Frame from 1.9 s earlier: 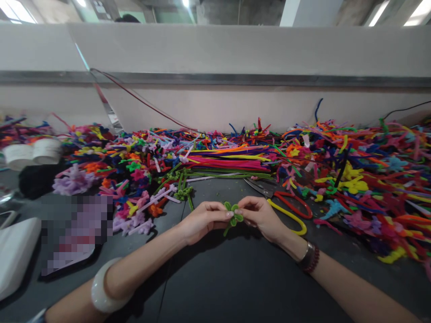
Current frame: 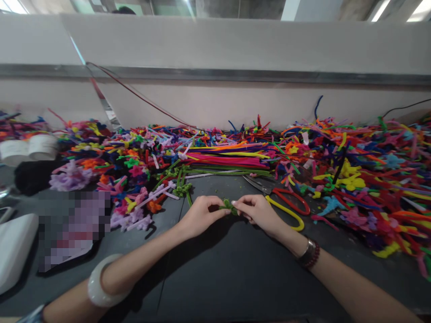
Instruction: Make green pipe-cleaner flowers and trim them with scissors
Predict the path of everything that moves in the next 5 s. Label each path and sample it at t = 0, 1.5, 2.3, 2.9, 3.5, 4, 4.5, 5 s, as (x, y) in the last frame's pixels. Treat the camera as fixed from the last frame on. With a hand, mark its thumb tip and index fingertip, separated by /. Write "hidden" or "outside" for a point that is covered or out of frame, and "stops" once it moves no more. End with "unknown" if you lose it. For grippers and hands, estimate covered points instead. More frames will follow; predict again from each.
green pipe-cleaner flower: (230, 207) (228, 215) (232, 217) (231, 211) (228, 218) (232, 215) (227, 201) (227, 200)
left hand: (231, 211)/(228, 215) (230, 212)/(223, 223) (227, 219)/(227, 223) (229, 215)/(228, 222) (230, 215)/(224, 227) (231, 214)/(229, 223) (227, 203)/(225, 201) (227, 203)/(228, 203)
right hand: (232, 201)/(238, 212) (237, 214)/(230, 216) (234, 216)/(235, 221) (233, 210)/(237, 220) (233, 214)/(229, 219) (233, 207)/(239, 214) (230, 211)/(231, 215) (236, 202)/(233, 205)

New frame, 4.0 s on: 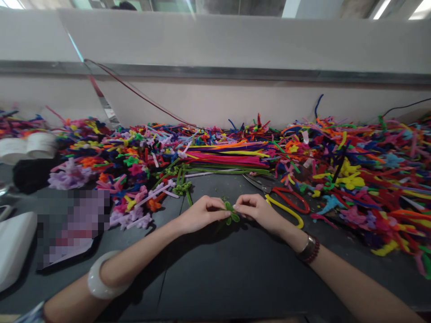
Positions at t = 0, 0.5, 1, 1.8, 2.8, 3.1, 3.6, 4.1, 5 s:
green pipe-cleaner flower: (232, 214) (227, 200) (227, 199) (231, 204) (228, 205) (226, 204) (228, 201) (229, 204) (230, 199)
left hand: (231, 213)/(228, 222) (227, 202)/(225, 199) (227, 202)/(227, 201) (230, 208)/(231, 204) (232, 202)/(232, 208) (231, 202)/(231, 208) (230, 201)/(230, 200) (231, 205)/(234, 206) (229, 201)/(232, 198)
right hand: (233, 206)/(239, 213) (230, 210)/(231, 213) (236, 201)/(233, 204) (240, 202)/(231, 203) (238, 202)/(227, 198) (235, 208)/(223, 200) (235, 201)/(233, 202) (235, 201)/(229, 201) (235, 200)/(233, 199)

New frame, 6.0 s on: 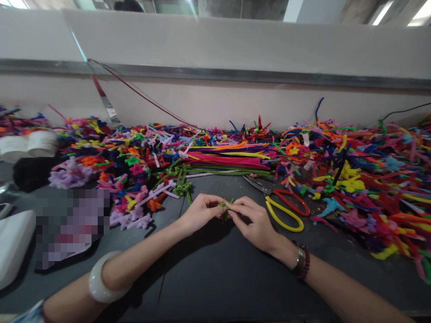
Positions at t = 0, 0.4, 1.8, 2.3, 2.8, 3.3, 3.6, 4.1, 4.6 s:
green pipe-cleaner flower: (226, 209) (231, 207) (228, 208) (224, 208) (227, 199) (229, 201) (230, 202) (233, 199) (233, 198)
left hand: (230, 207)/(233, 209) (231, 206)/(234, 204) (231, 206)/(235, 209) (229, 206)/(233, 209) (224, 198)/(231, 194) (227, 199)/(234, 195) (229, 201)/(234, 197) (230, 204)/(232, 197) (230, 203)/(227, 200)
right hand: (232, 213)/(222, 208) (236, 202)/(233, 202) (235, 205)/(233, 206) (233, 216)/(222, 209) (237, 204)/(231, 201) (237, 205)/(231, 197) (239, 206)/(234, 199) (240, 206)/(237, 199) (239, 204)/(241, 199)

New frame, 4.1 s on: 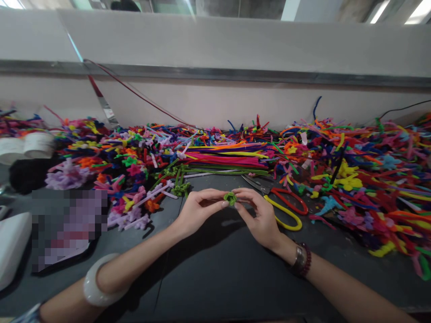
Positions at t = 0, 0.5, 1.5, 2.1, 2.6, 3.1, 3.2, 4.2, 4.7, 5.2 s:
green pipe-cleaner flower: (230, 198) (231, 197) (230, 202) (232, 199) (226, 206) (226, 204) (225, 204) (226, 205) (226, 208) (225, 202)
left hand: (228, 204)/(230, 197) (227, 203)/(225, 199) (227, 203)/(228, 202) (227, 203)/(227, 199) (230, 206)/(228, 200) (224, 206)/(232, 201) (222, 207)/(230, 202) (222, 207)/(231, 203) (222, 208)/(231, 209) (225, 203)/(229, 201)
right hand: (237, 205)/(235, 198) (237, 203)/(238, 198) (235, 203)/(234, 201) (234, 206)/(236, 195) (234, 211)/(230, 202) (231, 209)/(230, 206) (232, 209)/(229, 206) (234, 209)/(229, 212) (231, 213)/(227, 216) (231, 206)/(227, 207)

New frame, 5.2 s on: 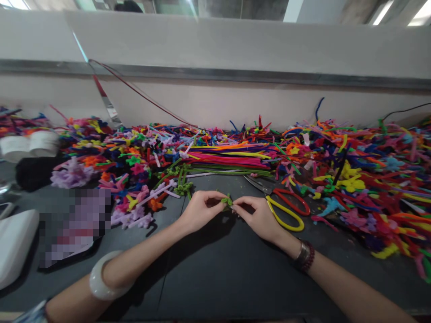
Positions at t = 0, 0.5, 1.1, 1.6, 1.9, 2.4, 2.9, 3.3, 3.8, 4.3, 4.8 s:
left hand: (227, 203)/(232, 201) (229, 206)/(232, 208) (230, 203)/(232, 196) (224, 204)/(232, 198) (225, 203)/(232, 197) (225, 201)/(231, 200) (227, 208)/(231, 211) (229, 206)/(233, 207) (228, 201)/(231, 200) (224, 203)/(230, 203) (228, 205)/(231, 208)

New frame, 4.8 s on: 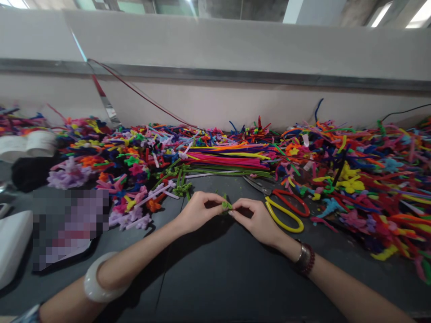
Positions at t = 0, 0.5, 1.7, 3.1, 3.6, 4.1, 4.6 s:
left hand: (227, 206)/(230, 209) (228, 209)/(229, 212) (226, 202)/(230, 199) (227, 204)/(229, 206) (227, 205)/(229, 206) (228, 210)/(229, 215) (227, 202)/(229, 199)

